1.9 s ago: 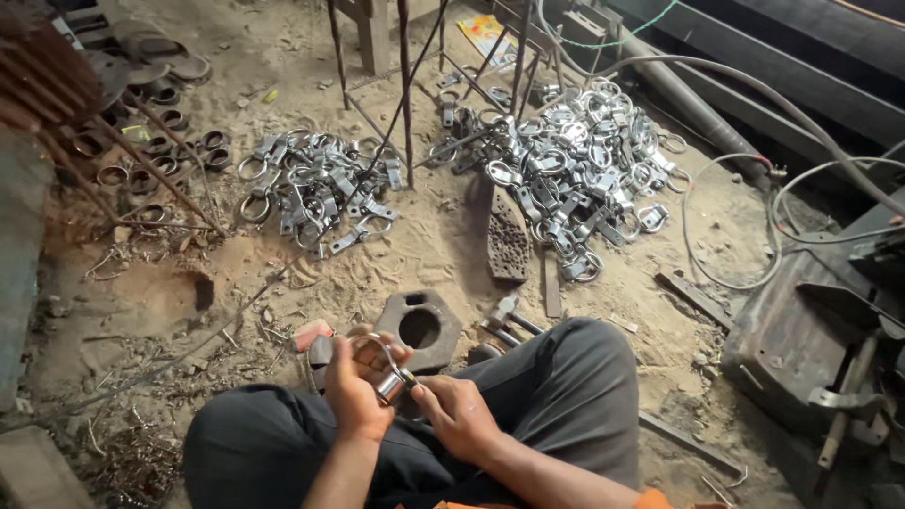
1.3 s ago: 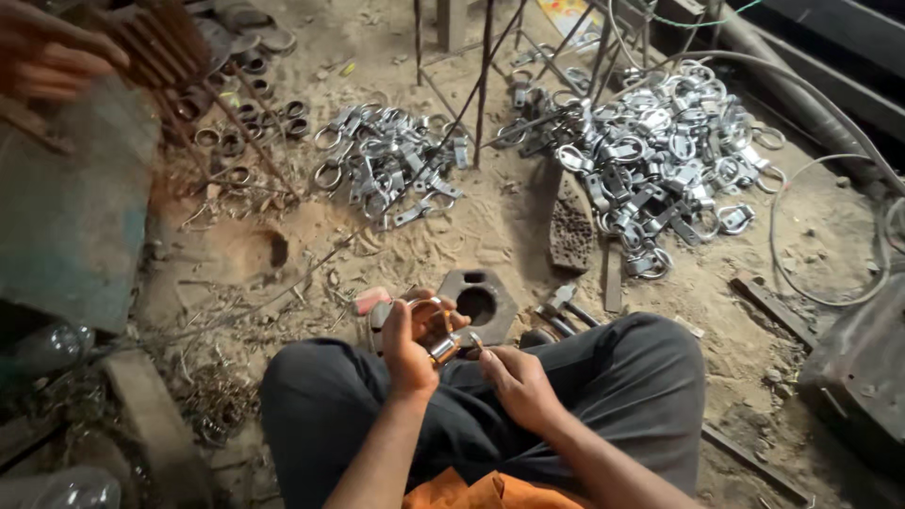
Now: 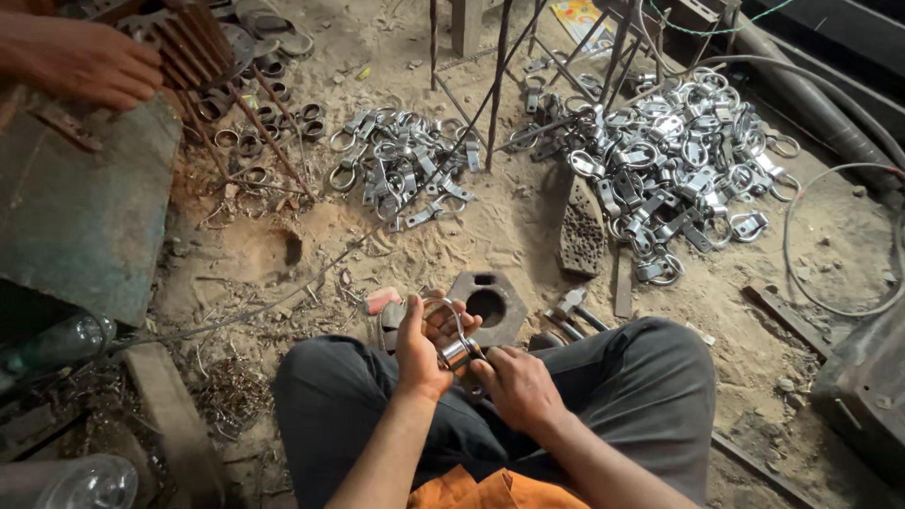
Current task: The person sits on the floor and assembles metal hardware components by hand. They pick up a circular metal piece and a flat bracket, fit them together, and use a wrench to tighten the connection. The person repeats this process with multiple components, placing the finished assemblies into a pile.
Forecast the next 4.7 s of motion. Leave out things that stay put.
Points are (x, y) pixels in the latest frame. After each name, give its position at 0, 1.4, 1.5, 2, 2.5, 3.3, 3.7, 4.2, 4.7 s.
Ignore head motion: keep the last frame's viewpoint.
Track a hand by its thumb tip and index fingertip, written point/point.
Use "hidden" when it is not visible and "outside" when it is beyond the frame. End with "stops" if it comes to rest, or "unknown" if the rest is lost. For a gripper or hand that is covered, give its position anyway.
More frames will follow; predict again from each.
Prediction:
steel shackle ring with bolt: (444, 327) (414, 339) (411, 337) (425, 358) (425, 367) (416, 363) (425, 371) (455, 397) (458, 392)
flat steel bracket with rolled sleeve: (455, 353) (431, 370) (427, 369) (430, 386) (431, 398) (433, 395) (441, 403) (459, 428) (475, 425)
small open-ended wrench: (479, 359) (449, 367) (447, 365) (460, 378) (458, 394) (455, 396) (472, 400) (482, 418) (498, 422)
left hand: (410, 298)/(437, 296) (378, 320)/(405, 313) (375, 316)/(402, 308) (404, 344)/(431, 332) (393, 347)/(424, 340) (381, 344)/(409, 333) (390, 350)/(420, 341) (435, 384)/(460, 370) (419, 369)/(451, 361)
right hand: (477, 367)/(490, 373) (453, 386)/(452, 366) (457, 382)/(455, 367) (468, 391)/(470, 414) (463, 412)/(472, 419) (461, 415)/(467, 412) (480, 411)/(474, 418) (489, 433)/(502, 443) (505, 439)/(510, 435)

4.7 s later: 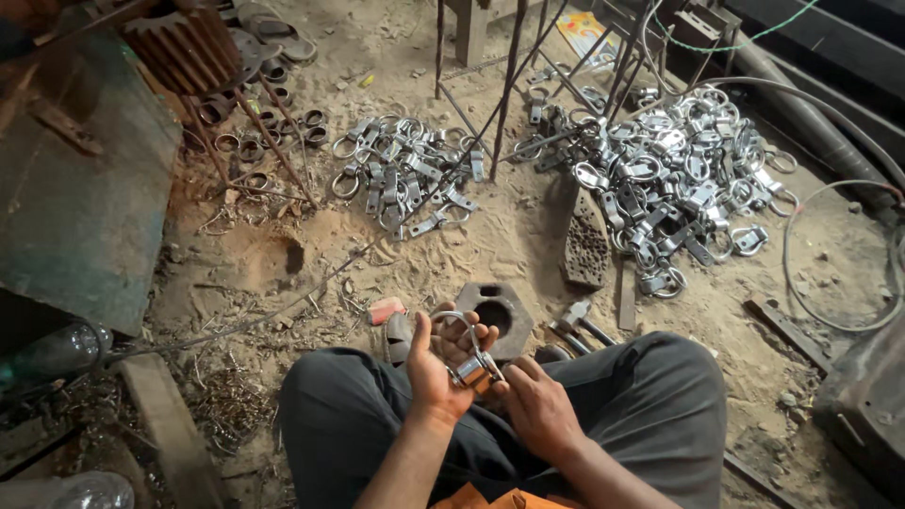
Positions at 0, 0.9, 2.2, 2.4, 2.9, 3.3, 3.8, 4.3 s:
steel shackle ring with bolt: (455, 338) (497, 337) (488, 328) (488, 323) (515, 333) (513, 329) (484, 323) (497, 324)
flat steel bracket with rolled sleeve: (471, 370) (503, 365) (502, 358) (502, 353) (510, 352) (517, 351) (498, 350) (508, 353)
small open-ended wrench: (493, 369) (527, 367) (537, 354) (536, 339) (537, 343) (532, 349) (523, 348) (535, 350)
left hand: (417, 313)/(449, 307) (477, 327)/(498, 314) (453, 303)/(485, 301) (454, 301)/(485, 297) (528, 326)/(540, 314) (511, 319)/(530, 314) (451, 302)/(479, 296) (467, 297)/(497, 294)
right hand: (499, 385)/(505, 383) (535, 378)/(536, 400) (548, 362)/(542, 353) (543, 350)/(551, 363) (542, 351)/(554, 371) (539, 360)/(557, 381) (533, 363)/(528, 353) (545, 360)/(539, 345)

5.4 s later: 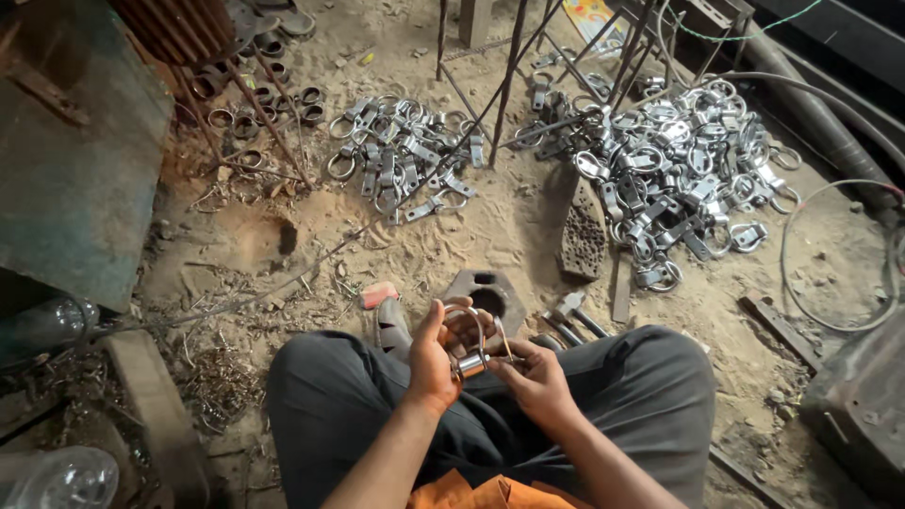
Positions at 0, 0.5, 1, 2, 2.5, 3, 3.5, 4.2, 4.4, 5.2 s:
steel shackle ring with bolt: (461, 331) (443, 331) (434, 329) (425, 322) (421, 318) (421, 317) (420, 318) (419, 319) (411, 316) (415, 308)
flat steel bracket with rolled sleeve: (471, 365) (452, 366) (442, 364) (433, 357) (431, 355) (430, 355) (429, 353) (430, 353) (423, 349) (451, 341)
small open-ended wrench: (506, 345) (492, 344) (482, 342) (475, 336) (478, 333) (477, 335) (488, 326) (473, 328) (466, 337) (544, 352)
left hand: (432, 302)/(465, 303) (413, 303)/(446, 303) (402, 300)/(438, 300) (394, 293)/(430, 294) (388, 290)/(423, 289) (387, 288)/(424, 288) (386, 287)/(428, 287) (381, 291)/(422, 288) (376, 292)/(417, 292) (391, 295)/(405, 318)
right hand: (493, 362)/(486, 354) (476, 357)/(470, 358) (465, 354)/(459, 355) (453, 348)/(451, 347) (459, 350)/(454, 341) (453, 349)/(448, 341) (463, 334)/(461, 329) (458, 352)/(456, 341) (452, 360)/(453, 347) (550, 341)/(511, 344)

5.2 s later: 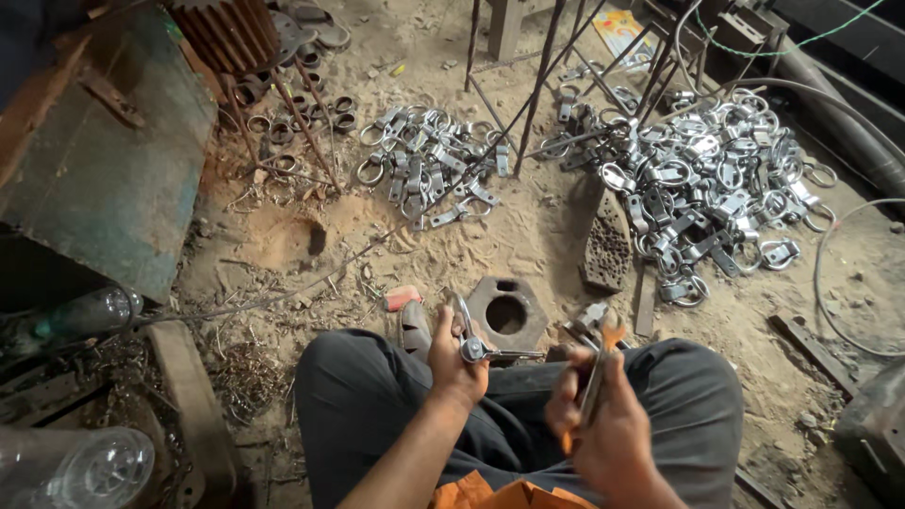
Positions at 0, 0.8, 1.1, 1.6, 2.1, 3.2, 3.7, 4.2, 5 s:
steel shackle ring with bolt: (464, 320) (449, 311) (447, 316) (468, 318) (491, 333) (517, 315) (520, 315) (535, 311) (444, 306)
flat steel bracket with rolled sleeve: (498, 353) (491, 344) (486, 352) (497, 363) (493, 372) (519, 351) (523, 351) (537, 350) (519, 378)
small open-ended wrench: (598, 370) (583, 364) (528, 362) (549, 331) (515, 341) (549, 323) (553, 320) (570, 317) (531, 336)
left hand: (440, 305)/(454, 329) (424, 305)/(439, 329) (422, 304)/(438, 320) (437, 306)/(450, 331) (469, 309)/(486, 335) (506, 335)/(511, 350) (502, 339)/(518, 336) (493, 338)/(514, 330) (435, 274)/(440, 286)
right hand: (605, 360)/(564, 360) (566, 382)/(548, 375) (537, 397)/(527, 389) (536, 357)/(531, 348) (496, 371)/(503, 365) (531, 345)/(522, 348) (529, 341)/(523, 346) (555, 337)/(543, 333) (523, 349)/(514, 360)

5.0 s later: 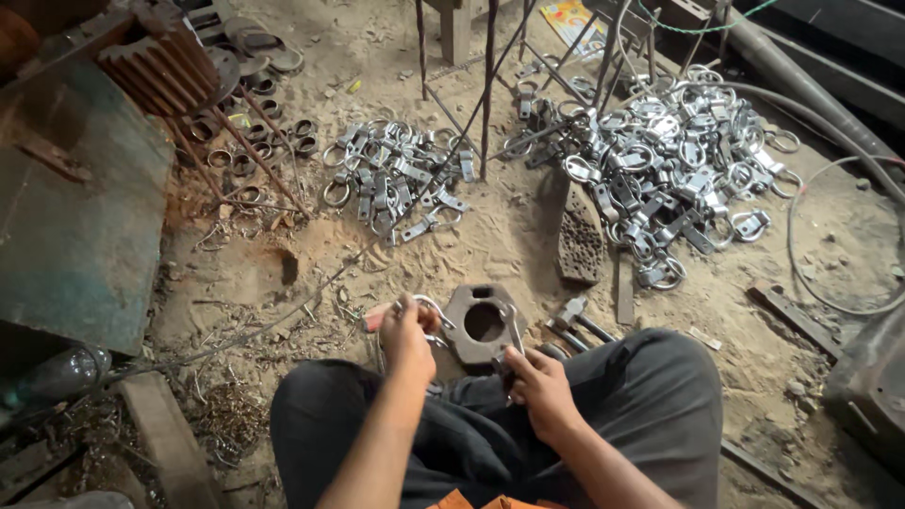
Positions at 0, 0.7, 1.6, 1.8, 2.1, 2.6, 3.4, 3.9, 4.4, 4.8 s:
steel shackle ring with bolt: (428, 315) (406, 269) (400, 289) stops
flat steel bracket with rolled sleeve: (509, 379) (501, 396) (461, 337) (456, 326) (448, 321) (420, 332) (417, 336) (415, 333) (420, 335) (425, 339)
small open-ended wrench: (516, 336) (504, 354) (495, 276) (468, 280) stops
hammer with dark handle: (581, 317) (581, 317) (581, 317) (581, 317) (581, 317) (545, 323) (546, 321) (542, 316) (552, 324) (563, 332)
short steel chisel: (567, 335) (567, 335) (567, 335) (567, 335) (567, 335) (567, 335) (567, 335) (567, 335) (525, 303) (487, 255)
left hand: (413, 285)/(420, 297) (418, 266)/(425, 246) (468, 342)/(461, 347) (463, 329)/(468, 339) (452, 328)/(450, 336) (420, 339)/(414, 342) (415, 345)/(408, 347) (414, 339)/(409, 345) (425, 337)/(417, 342) (429, 339)/(421, 342)
right hand: (510, 350)/(502, 361) (502, 372)/(494, 378) (501, 281)/(499, 286) (521, 285)/(528, 274) (542, 327)/(554, 321) (549, 367)/(556, 348) (547, 364)/(554, 345) (542, 352)/(549, 346) (518, 311)/(523, 325) (564, 250)/(558, 250)

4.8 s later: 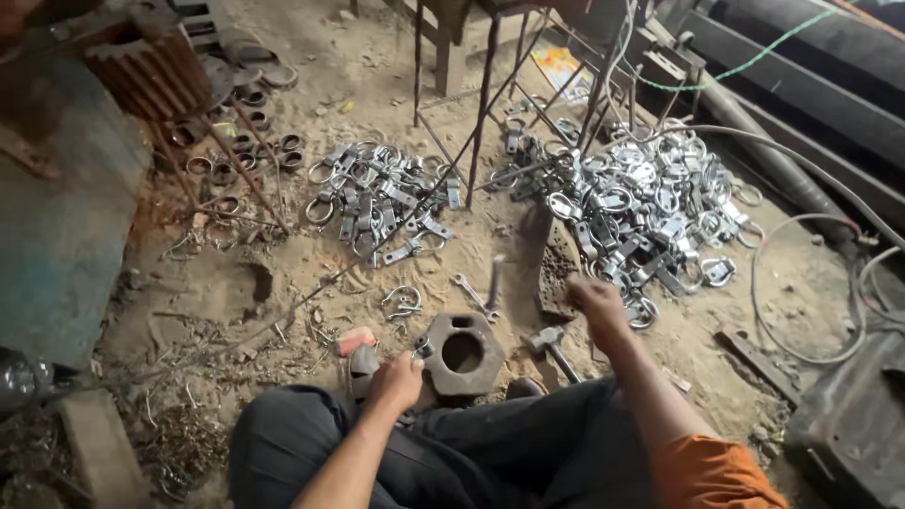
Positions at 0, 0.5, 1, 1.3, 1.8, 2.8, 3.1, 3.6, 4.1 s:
hammer with dark handle: (554, 349) (551, 342) (542, 339) (542, 322) (487, 284) (466, 363) (464, 362) stops
left hand: (426, 350)/(417, 353) (433, 343)/(423, 350) (423, 347)/(414, 354) (419, 361)/(410, 364) (421, 366)/(412, 370) stops
right hand: (560, 273)/(553, 273) (558, 371)/(565, 346) (551, 345)/(555, 341) (544, 337)/(553, 339) (486, 314)/(477, 319) (446, 396)/(458, 404) (443, 396)/(454, 400) stops

